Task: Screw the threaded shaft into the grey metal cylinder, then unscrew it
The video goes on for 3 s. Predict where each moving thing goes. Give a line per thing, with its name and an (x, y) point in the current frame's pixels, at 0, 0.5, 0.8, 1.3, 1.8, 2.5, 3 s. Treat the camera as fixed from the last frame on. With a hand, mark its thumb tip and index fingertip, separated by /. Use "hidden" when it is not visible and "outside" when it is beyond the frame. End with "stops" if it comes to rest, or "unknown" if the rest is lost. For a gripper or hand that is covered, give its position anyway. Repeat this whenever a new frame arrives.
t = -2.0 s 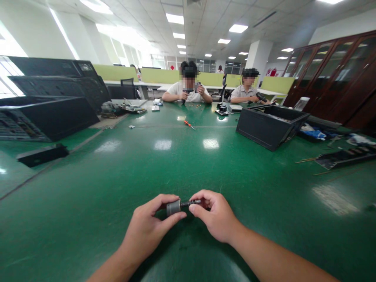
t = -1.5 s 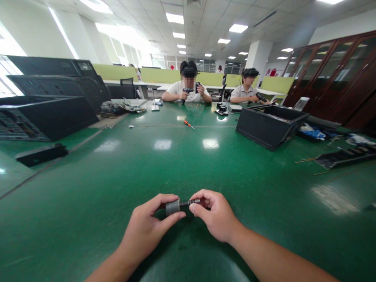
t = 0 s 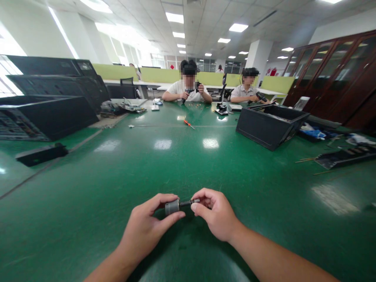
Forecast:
right hand: (192, 207)/(190, 205) (192, 206)/(192, 205) (193, 205)/(193, 204) (194, 205)/(194, 203) (196, 203)/(195, 202) stops

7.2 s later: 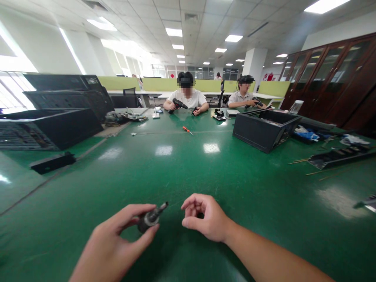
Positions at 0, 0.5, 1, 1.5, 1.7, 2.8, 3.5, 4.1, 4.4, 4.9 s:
grey metal cylinder: hidden (168, 213) (173, 219) (173, 221) (173, 221) (171, 221) stops
threaded metal shaft with coil: hidden (183, 209) (188, 214) stops
right hand: (181, 227)/(182, 213) (188, 222)/(182, 204) (185, 223)/(184, 219) stops

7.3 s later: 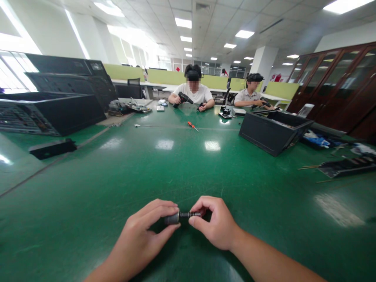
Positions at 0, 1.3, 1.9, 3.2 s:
left hand: (175, 220)/(178, 215) (173, 220)/(177, 214) (172, 219)/(176, 213) (169, 218)/(173, 209)

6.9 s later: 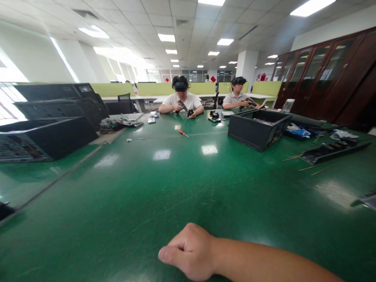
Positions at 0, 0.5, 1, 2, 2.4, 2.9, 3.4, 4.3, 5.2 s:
grey metal cylinder: hidden hidden (155, 223) (176, 217) stops
threaded metal shaft with coil: hidden hidden (162, 219) (189, 213) stops
right hand: (158, 259)/(188, 263) (155, 273)/(184, 271) (173, 250)/(182, 230) (186, 223)/(185, 217) (185, 220)/(185, 218) stops

